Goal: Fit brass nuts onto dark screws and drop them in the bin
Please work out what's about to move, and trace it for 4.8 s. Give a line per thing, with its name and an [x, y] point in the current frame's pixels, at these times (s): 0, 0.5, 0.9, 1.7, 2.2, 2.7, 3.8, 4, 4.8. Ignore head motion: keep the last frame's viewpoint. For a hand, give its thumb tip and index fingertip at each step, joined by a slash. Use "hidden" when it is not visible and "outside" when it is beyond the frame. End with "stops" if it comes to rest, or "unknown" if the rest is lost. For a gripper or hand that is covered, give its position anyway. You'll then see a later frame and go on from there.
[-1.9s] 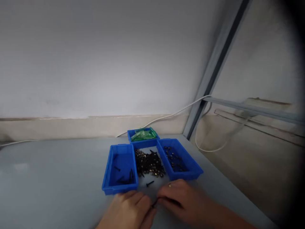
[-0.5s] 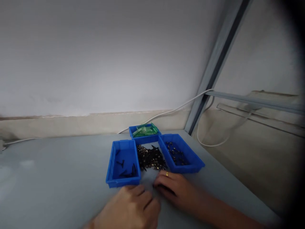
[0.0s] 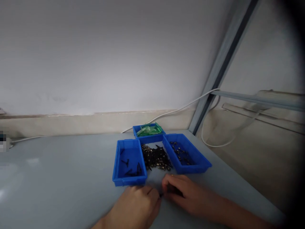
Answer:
dark screw: [161, 195] [164, 202] [162, 195] [173, 206] [164, 191] [168, 198] [167, 200] stops
left hand: [154, 202]/[156, 206] [158, 207]/[160, 209] [160, 198]/[158, 205] [171, 210]/[164, 217] [160, 192]/[159, 201] [172, 200]/[168, 202] [171, 202]/[162, 209] [174, 209]/[171, 211] [157, 208]/[158, 210]
right hand: [168, 194]/[165, 197] [169, 201]/[170, 208] [168, 196]/[166, 198] [181, 206]/[177, 212] [169, 191]/[168, 196] [169, 200]/[170, 205] [170, 205]/[172, 211] [173, 206]/[173, 212] [169, 202]/[168, 206]

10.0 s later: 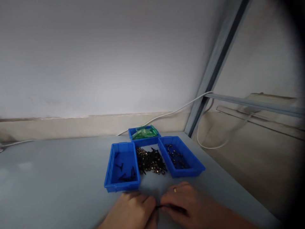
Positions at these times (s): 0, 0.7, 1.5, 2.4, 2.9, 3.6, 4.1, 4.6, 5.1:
dark screw: [159, 207] [159, 204] [157, 201] [157, 203] [159, 207] [157, 203] [156, 201] [157, 203] [158, 206]
small brass nut: [162, 206] [162, 201] [161, 201] [160, 201] [161, 204] [160, 201] [160, 199] [161, 201] hidden
left hand: [149, 210]/[150, 216] [151, 209]/[153, 218] [148, 207]/[151, 213] [146, 208]/[149, 212] [148, 213]/[150, 217] [159, 209]/[156, 217] [148, 208]/[150, 212] [145, 209]/[148, 215] [151, 211]/[158, 212]
right hand: [164, 207]/[160, 212] [165, 205]/[161, 205] [165, 204]/[164, 209] [161, 202]/[160, 207] [165, 206]/[163, 211] [162, 213]/[167, 220] [162, 202]/[160, 206] [165, 203]/[162, 207] [161, 208]/[164, 217]

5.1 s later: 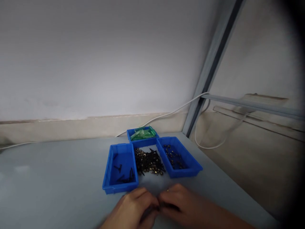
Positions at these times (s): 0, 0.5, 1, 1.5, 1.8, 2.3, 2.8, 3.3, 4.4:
dark screw: [157, 207] [158, 205] [158, 205] [159, 205] [157, 206] [146, 191] [135, 178] [125, 165] [125, 165]
small brass nut: hidden hidden hidden [163, 205] [159, 206] [146, 191] [134, 177] [123, 165] [123, 165]
small brass nut: hidden hidden hidden hidden hidden [153, 172] [156, 180] [160, 181] hidden
left hand: [150, 212]/[158, 212] [152, 211]/[153, 213] [162, 211]/[157, 219] [150, 207]/[152, 217] [151, 211]/[153, 222] [137, 179]/[138, 184] [134, 178]/[136, 182] [159, 227]/outside [141, 185]/[145, 171]
right hand: [160, 209]/[163, 218] [164, 207]/[163, 211] [163, 217]/[169, 227] [164, 210]/[161, 209] [165, 211]/[158, 206] [163, 190]/[155, 174] [162, 189]/[156, 183] [163, 187]/[159, 186] [165, 201]/[162, 204]

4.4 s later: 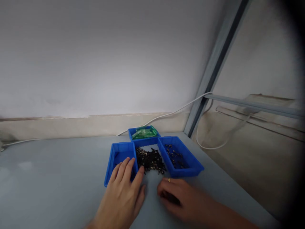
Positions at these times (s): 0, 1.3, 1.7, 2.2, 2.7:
dark screw: [145, 172] hidden hidden [153, 209] [155, 207]
left hand: [141, 184]/[146, 170] [134, 183]/[143, 178] [137, 183]/[144, 176] [155, 207]/[158, 211] [148, 212]/[150, 214]
right hand: [165, 200]/[162, 202] [162, 203]/[159, 207] [161, 202]/[159, 208] [164, 206]/[163, 210] [166, 212]/[165, 213]

